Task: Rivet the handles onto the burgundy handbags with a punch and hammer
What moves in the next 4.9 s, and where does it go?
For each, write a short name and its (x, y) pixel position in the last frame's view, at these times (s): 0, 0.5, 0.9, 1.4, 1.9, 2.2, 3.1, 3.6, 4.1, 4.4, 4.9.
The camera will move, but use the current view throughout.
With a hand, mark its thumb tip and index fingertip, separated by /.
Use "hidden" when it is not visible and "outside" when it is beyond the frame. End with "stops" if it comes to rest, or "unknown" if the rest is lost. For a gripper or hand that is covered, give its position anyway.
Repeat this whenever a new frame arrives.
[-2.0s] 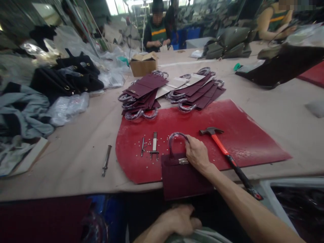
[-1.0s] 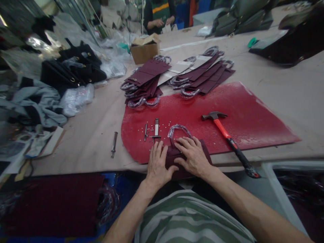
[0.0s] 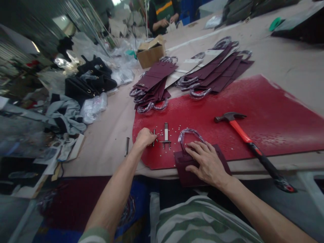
wide two-pronged metal punch: (166, 136) (166, 136) (166, 135) (156, 145) (146, 154) (148, 153) (169, 163) (170, 163) (169, 164) (173, 159) (178, 158)
left hand: (156, 137)/(153, 140) (144, 134)/(141, 138) (168, 137)/(164, 135) (162, 142)/(160, 142) (156, 152)/(154, 150) (156, 153)/(155, 151) (177, 162)/(176, 160) (178, 161)/(178, 160) (177, 162)/(177, 161) (180, 160)/(181, 158) (182, 160)/(183, 157)
right hand: (187, 165)/(185, 149) (187, 164)/(185, 149) (186, 166)/(185, 149) (186, 166)/(186, 150) (186, 166)/(186, 149) (185, 166)/(185, 149) (185, 166)/(185, 150) (186, 167)/(186, 149) (185, 166)/(185, 149) (186, 167)/(186, 149) (229, 143)/(232, 134)

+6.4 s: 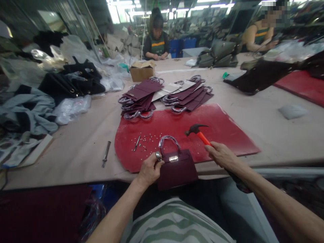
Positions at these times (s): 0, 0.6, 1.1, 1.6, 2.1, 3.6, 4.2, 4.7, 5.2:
claw hammer with orange and black handle: (213, 150) (213, 152) (213, 152) (213, 152) (213, 152) (213, 152) (213, 153) (224, 152) (248, 164)
wide two-pronged metal punch: (158, 157) (155, 158) (151, 155) (180, 162) (180, 162) (181, 156) (183, 155) (187, 154) (188, 152)
left hand: (161, 160)/(162, 158) (160, 160)/(160, 158) (159, 158)/(159, 157) (188, 161)/(189, 159) (187, 160)/(188, 158) (187, 157)/(189, 156) (188, 157)/(189, 155) (189, 157)/(190, 156) (188, 157)/(189, 158)
right hand: (206, 145)/(209, 152) (185, 165)/(183, 151) (184, 165)/(183, 152) (186, 165)/(184, 151) (185, 165)/(185, 151) (186, 164)/(185, 151) (210, 154)/(210, 149) (221, 143)/(220, 152) (238, 162)/(240, 169)

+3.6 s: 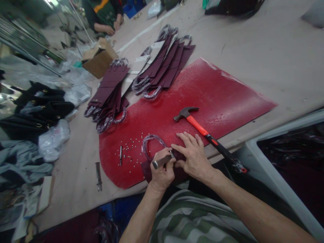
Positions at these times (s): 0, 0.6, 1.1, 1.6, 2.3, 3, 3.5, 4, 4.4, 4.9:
burgundy handbag panel with handle: (167, 168) (167, 168) (167, 168) (167, 168) (167, 168) (167, 168) (167, 168) (164, 171) (161, 173) (161, 171)
claw hammer with orange and black handle: (207, 135) (207, 135) (211, 143) (243, 178) (204, 128) stops
wide two-pronged metal punch: (163, 161) (167, 156) (171, 153) (172, 149) (170, 153) (93, 159) (100, 166) (99, 170) stops
left hand: (171, 158)/(173, 156) (173, 157)/(173, 154) (173, 156)/(174, 155) (174, 156)/(175, 156) (173, 157)/(174, 155) (105, 160)/(105, 167) (99, 168)/(96, 171) (149, 168)/(149, 167) (142, 164)/(144, 170) (146, 162)/(148, 157)
right hand: (178, 160)/(171, 146) (202, 140)/(201, 133) (199, 138)/(204, 146) (215, 194)/(228, 191) (182, 157)/(173, 142) (176, 156)/(170, 145) (174, 155)/(169, 143) (173, 156)/(169, 150) (170, 154)/(173, 155) (170, 150)/(163, 144)

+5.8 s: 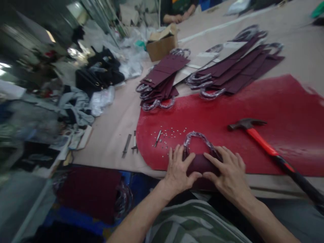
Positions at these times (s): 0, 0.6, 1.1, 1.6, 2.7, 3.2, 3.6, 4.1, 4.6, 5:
claw hammer with orange and black handle: (273, 154) (273, 154) (273, 154) (273, 154) (273, 154) (273, 154) (273, 154) (278, 167) (291, 222) (306, 198)
narrow flat metal punch: (127, 145) (123, 141) (126, 142) (124, 145) (189, 162) (200, 165) (202, 168) (202, 169) (197, 173) (199, 169)
left hand: (197, 173)/(193, 153) (132, 142)/(132, 143) (130, 141)/(127, 143) (127, 145)/(124, 146) (191, 163)/(190, 159) (197, 164)/(200, 161) (198, 165)/(201, 162) stops
right hand: (206, 166)/(203, 154) (204, 165)/(203, 152) (202, 167)/(203, 153) (203, 169)/(202, 154) (203, 170)/(202, 153) (203, 171)/(203, 153) (209, 170)/(206, 153) (263, 161)/(268, 161) (285, 230)/outside (283, 198)/(297, 210)

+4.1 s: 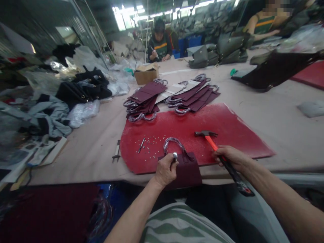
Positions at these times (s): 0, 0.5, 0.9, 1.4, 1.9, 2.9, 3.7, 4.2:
claw hammer with orange and black handle: (221, 156) (214, 169) (224, 161) (219, 155) (219, 155) (219, 155) (220, 162) (219, 164)
narrow flat metal punch: (175, 157) (173, 159) (174, 158) (170, 160) (163, 161) (172, 161) (179, 156) (178, 159)
right hand: (214, 154)/(216, 153) (210, 170)/(218, 179) (214, 162)/(222, 170) (191, 160)/(188, 149) (181, 167)/(178, 154) (182, 166)/(178, 154) (212, 158)/(214, 157) (214, 164)/(222, 173)

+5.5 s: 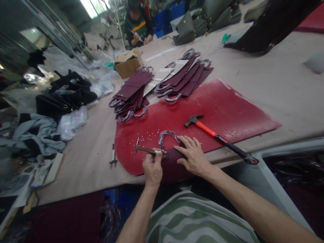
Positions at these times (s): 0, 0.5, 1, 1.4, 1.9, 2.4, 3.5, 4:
narrow flat metal punch: (151, 151) (95, 154) (91, 158) (95, 165) stops
thin round metal punch: (137, 144) (137, 144) (137, 144) (136, 141) (149, 150) (165, 148) hidden hidden
left hand: (160, 151)/(161, 151) (101, 158)/(102, 161) (106, 153)/(107, 155) (138, 143)/(135, 146) (149, 146)/(148, 147) (166, 149)/(166, 149) unknown

